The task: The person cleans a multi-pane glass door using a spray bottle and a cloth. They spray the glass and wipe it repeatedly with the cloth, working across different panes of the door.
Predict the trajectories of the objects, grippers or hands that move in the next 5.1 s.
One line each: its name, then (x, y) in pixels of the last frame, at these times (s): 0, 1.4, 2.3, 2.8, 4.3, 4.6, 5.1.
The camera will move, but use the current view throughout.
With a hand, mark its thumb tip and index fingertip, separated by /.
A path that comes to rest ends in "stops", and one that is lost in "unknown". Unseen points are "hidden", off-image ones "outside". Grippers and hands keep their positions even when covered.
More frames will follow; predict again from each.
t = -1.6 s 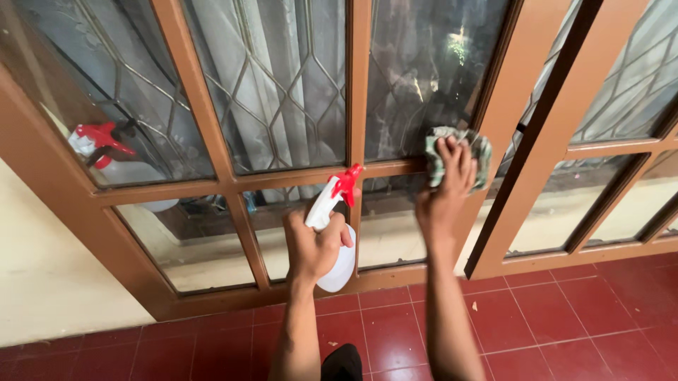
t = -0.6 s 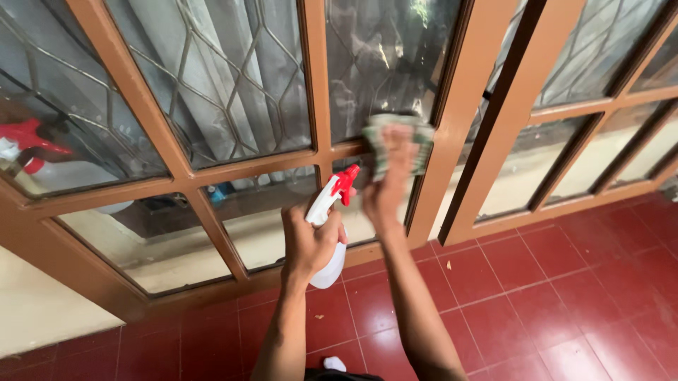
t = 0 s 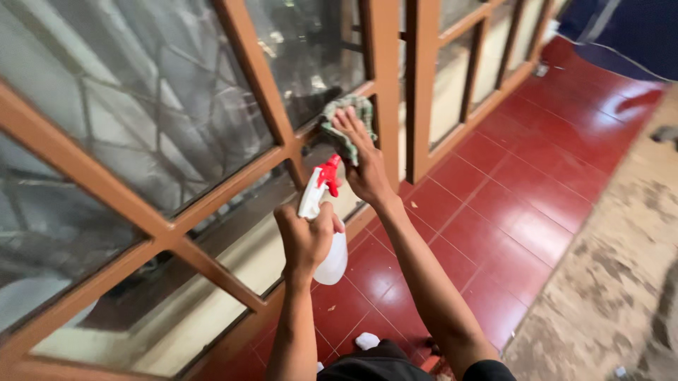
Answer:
white spray bottle with red nozzle: (325, 224) (363, 189) (379, 179) (376, 181) (372, 184) stops
green checked cloth: (349, 125) (403, 73) (407, 109) (408, 122) (400, 132) (404, 114) (404, 131)
left hand: (325, 203)/(339, 185) (366, 173)/(382, 155) (378, 164)/(395, 151) (377, 167)/(393, 153) (370, 170)/(388, 160) stops
right hand: (350, 149)/(338, 117) (389, 108)/(396, 62) (391, 123)/(409, 97) (390, 128)/(414, 105) (391, 157)/(396, 120) (396, 140)/(402, 103) (394, 152)/(402, 118)

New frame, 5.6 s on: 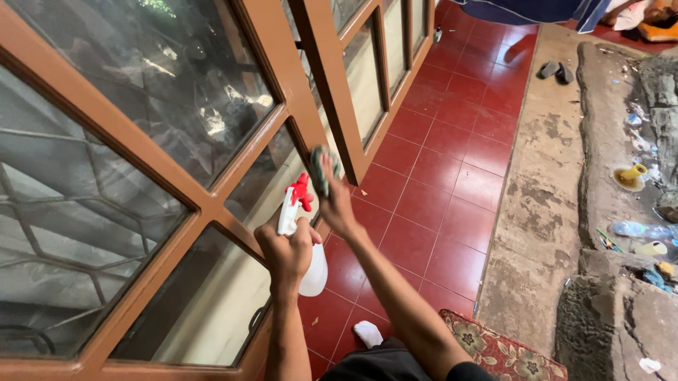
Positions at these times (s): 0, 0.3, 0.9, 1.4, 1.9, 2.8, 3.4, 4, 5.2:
white spray bottle with red nozzle: (303, 238) (303, 240) (305, 241) (321, 232) (333, 226) (327, 230) (293, 287) (235, 329) (305, 212)
green checked cloth: (324, 169) (316, 156) (331, 176) (330, 164) (329, 158) (319, 96) (248, 165) (240, 153) (242, 120)
left hand: (299, 219)/(310, 199) (301, 220)/(313, 198) (302, 218)/(312, 195) (318, 212)/(331, 192) (332, 209)/(346, 194) (317, 219)/(308, 194) (280, 284)/(240, 248) (222, 297)/(192, 271) (293, 188)/(266, 154)
right hand: (323, 188)/(316, 155) (313, 185)/(310, 147) (322, 194)/(320, 177) (322, 189)/(321, 173) (322, 194)/(325, 168) (305, 130)/(301, 93) (259, 176)/(228, 159) (248, 195)/(212, 159) (266, 180)/(224, 142)

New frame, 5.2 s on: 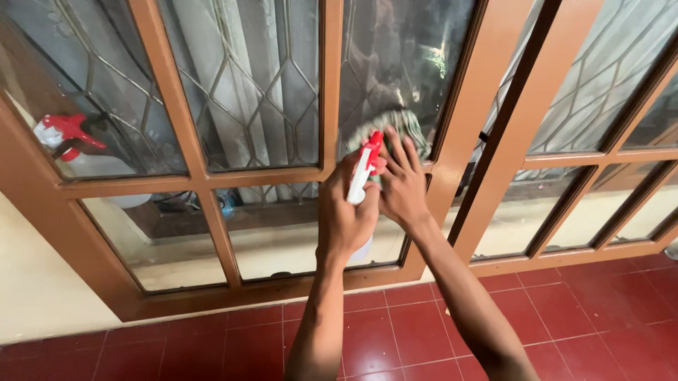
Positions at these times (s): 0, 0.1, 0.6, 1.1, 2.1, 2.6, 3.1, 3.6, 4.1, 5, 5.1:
white spray bottle with red nozzle: (360, 199) (360, 194) (339, 189) (312, 168) (326, 188) (317, 193) (301, 204) (288, 213) (297, 209) (313, 212) (314, 213)
green checked cloth: (390, 138) (409, 153) (374, 52) (402, 14) (431, 62) (377, 117) (385, 128) (396, 128) (413, 127) (417, 155) (416, 153)
left hand: (369, 183)/(374, 150) (366, 176)/(373, 148) (344, 177)/(349, 135) (323, 139)/(328, 115) (329, 176)/(339, 136) (325, 175)/(334, 147) (306, 191)/(315, 157) (292, 202)/(300, 167) (299, 202)/(308, 165) (325, 191)/(333, 172) (324, 198)/(333, 170)
right hand: (368, 181)/(369, 138) (395, 185)/(389, 144) (376, 107)/(351, 48) (398, 64)/outside (400, 98)/(416, 41) (360, 145)/(361, 99) (365, 153)/(367, 111) (375, 149)/(375, 114) (384, 147)/(395, 113) (403, 179)/(401, 143) (398, 165)/(405, 135)

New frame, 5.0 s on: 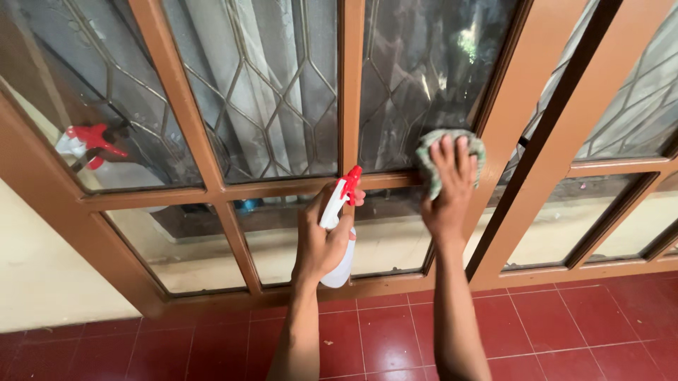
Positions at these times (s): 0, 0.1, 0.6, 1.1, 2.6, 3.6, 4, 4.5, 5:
white spray bottle with red nozzle: (336, 228) (337, 229) (326, 225) (318, 225) (438, 247) (446, 252) (445, 243) (430, 232) (391, 238)
green checked cloth: (451, 159) (451, 157) (443, 133) (388, 123) (491, 163) (516, 125) (516, 141) (524, 148) (501, 138)
left hand: (349, 204)/(358, 184) (347, 212)/(358, 182) (332, 213)/(338, 178) (323, 214)/(330, 178) (441, 235)/(458, 206) (449, 238)/(461, 210) (449, 230)/(462, 198) (433, 222)/(450, 187) (394, 230)/(411, 194)
right hand: (435, 184)/(434, 146) (429, 170)/(438, 138) (407, 147)/(425, 113) (360, 147)/(365, 101) (452, 194)/(478, 152) (476, 161)/(500, 115) (476, 172)/(505, 127) (483, 173)/(513, 133) (469, 165)/(492, 120)

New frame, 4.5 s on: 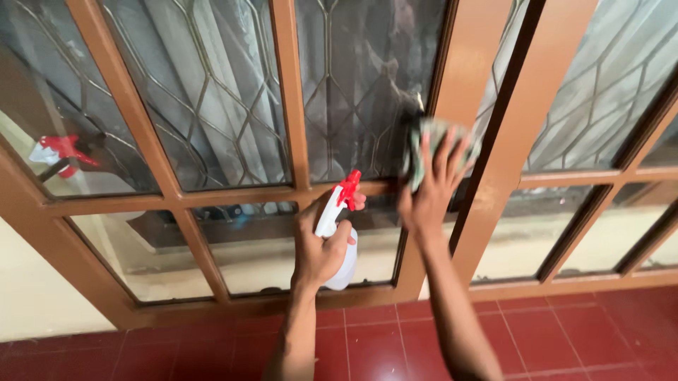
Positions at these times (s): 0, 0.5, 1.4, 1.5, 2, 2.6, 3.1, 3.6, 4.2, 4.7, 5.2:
white spray bottle with red nozzle: (337, 232) (297, 237) (341, 243) (343, 247) (324, 260) (226, 302) (102, 273) (28, 269) outside outside (103, 284)
green checked cloth: (441, 151) (418, 141) (410, 162) (417, 146) (382, 139) (272, 116) (205, 79) (188, 110) (133, 141) (102, 89) (190, 154)
left hand: (342, 222)/(356, 187) (302, 229)/(316, 193) (348, 230)/(352, 199) (347, 235)/(352, 203) (329, 246)/(331, 217) (229, 282)/(227, 258) (109, 255)/(99, 221) (31, 253)/(33, 221) outside (12, 259)/(1, 229) (109, 262)/(105, 233)
right hand: (407, 176)/(427, 136) (393, 169)/(406, 124) (382, 185)/(390, 145) (391, 172)/(396, 130) (360, 169)/(356, 129) (256, 150)/(248, 107) (191, 110)/(166, 59) (175, 137)/(166, 96) (129, 167)/(114, 124) (113, 124)/(53, 72) (190, 187)/(155, 143)

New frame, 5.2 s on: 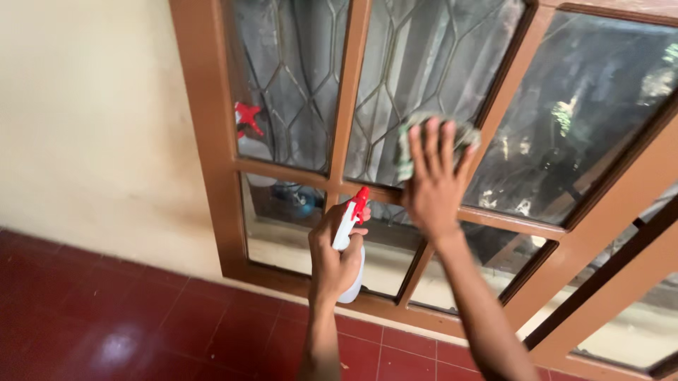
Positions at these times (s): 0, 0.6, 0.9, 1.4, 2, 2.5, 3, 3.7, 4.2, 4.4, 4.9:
white spray bottle with red nozzle: (350, 246) (356, 241) (323, 230) (273, 212) (261, 211) (299, 236) (308, 245) (268, 208) (258, 173) (275, 147) (290, 137)
green checked cloth: (435, 146) (391, 114) (384, 134) (333, 137) (377, 174) (376, 192) (420, 189) (379, 126) (366, 103) (463, 33) outside
left hand: (356, 227)/(364, 201) (361, 225)/(367, 197) (333, 214)/(343, 190) (283, 200)/(296, 174) (273, 204)/(287, 179) (311, 229)/(325, 208) (320, 235)/(330, 215) (283, 196)/(291, 173) (270, 159)/(282, 120) (286, 125)/(300, 86) (302, 117)/(318, 66)
right hand: (413, 175)/(415, 129) (373, 149)/(368, 98) (373, 162)/(359, 115) (317, 157)/(314, 115) (355, 190)/(365, 155) (349, 209)/(359, 180) (411, 218)/(401, 175) (366, 143)/(352, 101) (365, 128)/(333, 83) (432, 84)/(442, 15) (420, 28)/outside

